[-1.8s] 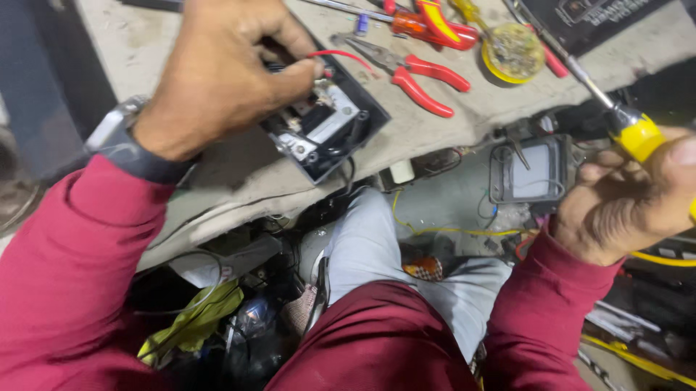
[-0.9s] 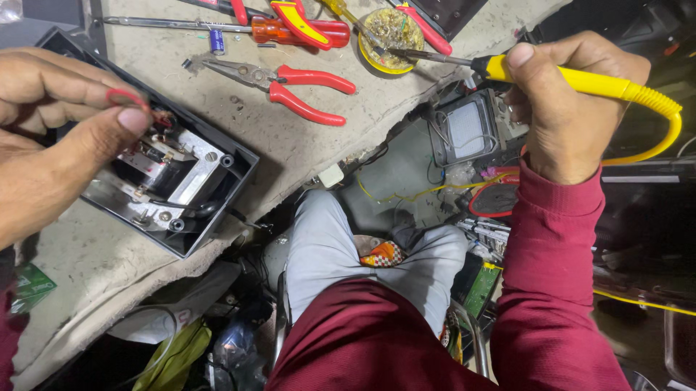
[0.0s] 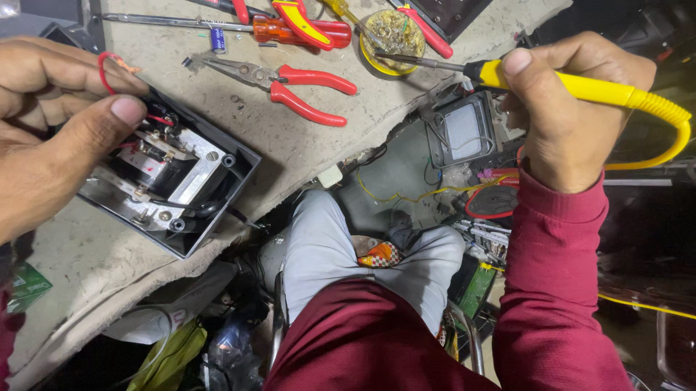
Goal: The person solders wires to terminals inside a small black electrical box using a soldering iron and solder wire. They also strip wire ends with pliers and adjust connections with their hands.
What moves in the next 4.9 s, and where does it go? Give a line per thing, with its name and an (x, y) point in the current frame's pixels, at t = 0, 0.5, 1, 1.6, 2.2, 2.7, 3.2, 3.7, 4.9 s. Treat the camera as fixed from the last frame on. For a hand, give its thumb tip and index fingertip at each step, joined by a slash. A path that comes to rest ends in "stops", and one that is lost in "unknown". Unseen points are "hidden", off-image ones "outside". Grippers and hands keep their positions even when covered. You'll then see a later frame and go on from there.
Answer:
yellow soldering iron: (502, 75) (467, 100) (478, 89) (470, 79) (513, 92) (372, 144) (354, 149) (365, 138) (374, 109)
short red wire: (103, 63) (104, 62) (105, 60) (104, 57) (121, 55) (149, 67) (147, 65) (149, 67) (148, 71)
left hand: (129, 98)/(123, 80) (132, 102)/(126, 83) (128, 107)/(125, 94) (127, 107)/(126, 92) (134, 108)/(136, 96) (143, 108)/(134, 97) (145, 108)/(133, 98) (145, 110)/(133, 99) (147, 111)/(147, 103)
right hand: (521, 51)/(523, 77) (460, 90)/(476, 98) (466, 75)/(483, 91) (457, 70)/(474, 81) (513, 104)/(504, 107) (390, 137)/(401, 134) (364, 144)/(382, 133) (362, 153)/(380, 124) (372, 137)/(391, 97)

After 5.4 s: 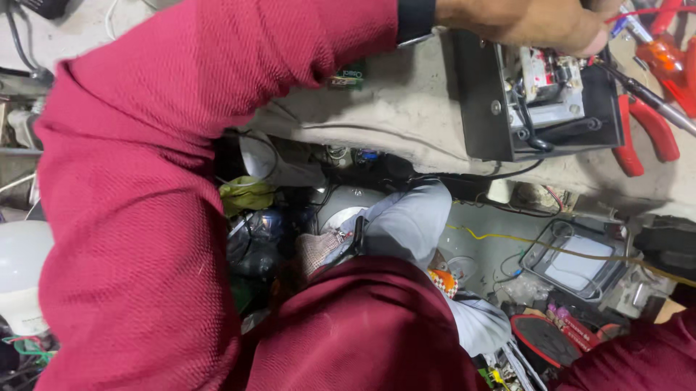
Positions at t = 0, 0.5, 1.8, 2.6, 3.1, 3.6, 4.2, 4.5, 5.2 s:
small black electrical box with transformer: (544, 92) (535, 98) (532, 96) stops
short red wire: (642, 12) (618, 14) (646, 3) (644, 4) (638, 5) outside stops
left hand: (624, 31)/(597, 34) (598, 47)/(568, 39) (584, 39)/(579, 34) (584, 43)/(573, 41) (579, 45)/(570, 39) (581, 38)/(571, 31) (582, 38)/(573, 36) (578, 38)/(569, 34) (581, 41)/(582, 33)

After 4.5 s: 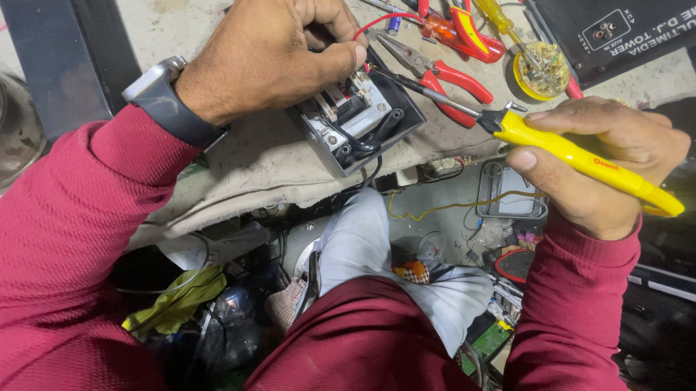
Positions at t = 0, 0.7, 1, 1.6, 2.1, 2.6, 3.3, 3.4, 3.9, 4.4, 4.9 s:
yellow soldering iron: (524, 131) (538, 136) (581, 163) (639, 221) (635, 221) (614, 227) (614, 228) (614, 226) (679, 258) (655, 189) (632, 147)
small black electrical box with transformer: (353, 109) (352, 109) (352, 108) (370, 112) stops
short red wire: (383, 17) (383, 17) (383, 13) (374, 31) (407, 73) (375, 61) (383, 76) (378, 75) (369, 80) (364, 79) (379, 72)
left hand: (358, 57)/(354, 54) (359, 59)/(360, 51) (357, 54)/(359, 40) (359, 36)/(341, 15) (390, 57)/(405, 48) (360, 92)/(350, 59) (346, 103)/(342, 96) (339, 94)/(342, 92) (336, 124)/(340, 105) (349, 98)/(354, 88) (348, 100)/(351, 80)
right hand: (517, 146)/(542, 123) (540, 151)/(564, 135) (585, 180)/(608, 168) (640, 244)/(621, 231) (637, 246)/(625, 229) (615, 248)/(612, 234) (614, 245)/(614, 230) (614, 247)/(616, 232) (693, 269)/(675, 261) (672, 176)/(664, 179) (621, 149)/(611, 161)

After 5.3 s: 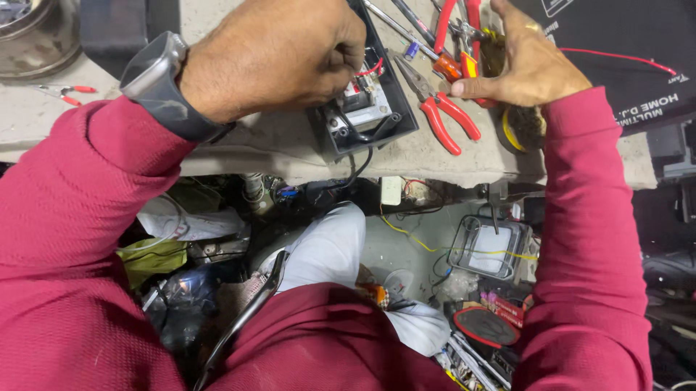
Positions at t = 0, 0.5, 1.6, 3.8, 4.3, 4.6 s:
short red wire: (371, 70) (355, 70) (363, 77) hidden (410, 29) (406, 26)
red and yellow wire stripper: (468, 49) (529, 13) (395, 145) (487, 200) (457, 104) (440, 96)
left hand: (343, 77)/(347, 64) (332, 76)/(351, 53) (339, 97)/(341, 61) unknown
right hand: (457, 95)/outside (501, 50)/(526, 2) (416, 143)/(365, 149) (439, 225)/(484, 165) (424, 140)/(457, 73) (411, 134)/(445, 63)

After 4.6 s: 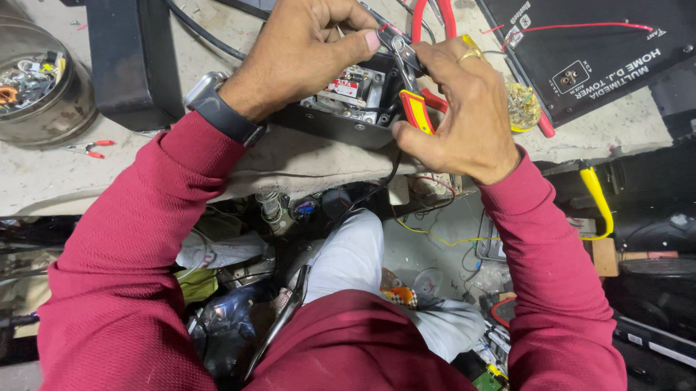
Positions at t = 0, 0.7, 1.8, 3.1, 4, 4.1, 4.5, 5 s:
short red wire: (381, 29) (380, 21) hidden (389, 30) (366, 33) (365, 33) (367, 46) (370, 42)
red and yellow wire stripper: (413, 85) (400, 75) outside (370, 20) stops
round yellow flux tin: (522, 108) (522, 108) hidden (552, 54) (393, 32) (393, 32) (388, 37) (383, 43)
left hand: (375, 42)/(375, 39) (374, 33)/(374, 37) (379, 24)/(376, 12) (378, 33)/(369, 27) (357, 34)/(351, 42) (353, 35)/(350, 43) (360, 45)/(349, 49) (363, 47)/(349, 48)
right hand: (402, 127)/(422, 56) (401, 124)/(410, 53) outside (525, 84)/(561, 30) (391, 75)/outside (390, 72)/outside (387, 80)/outside (387, 85)/(397, 1)

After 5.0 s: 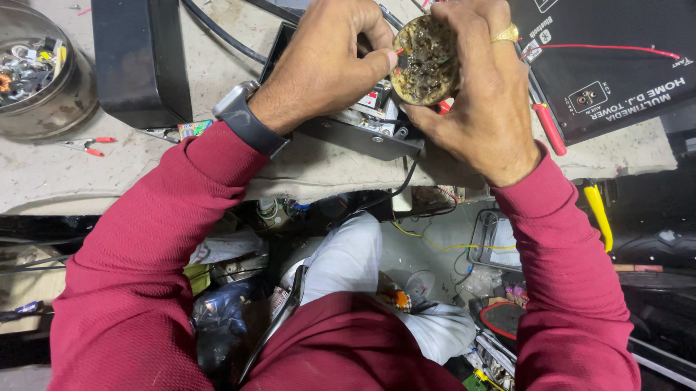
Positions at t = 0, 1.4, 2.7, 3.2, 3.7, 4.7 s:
short red wire: (398, 51) (409, 47) (401, 74) (400, 79) (365, 71) (361, 67)
round yellow flux tin: (426, 61) (520, 103) stops
left hand: (390, 56)/(375, 56) (396, 52)/(389, 45) (385, 76)/(383, 63) (383, 78)/(385, 69) (351, 83)/(347, 71) (345, 76)/(345, 68)
right hand: (415, 100)/(441, 16) (458, 91)/(505, 53) (422, 81)/(463, 44) (416, 84)/(416, 77) (460, 152)/(493, 129) (518, 195)/(529, 190)

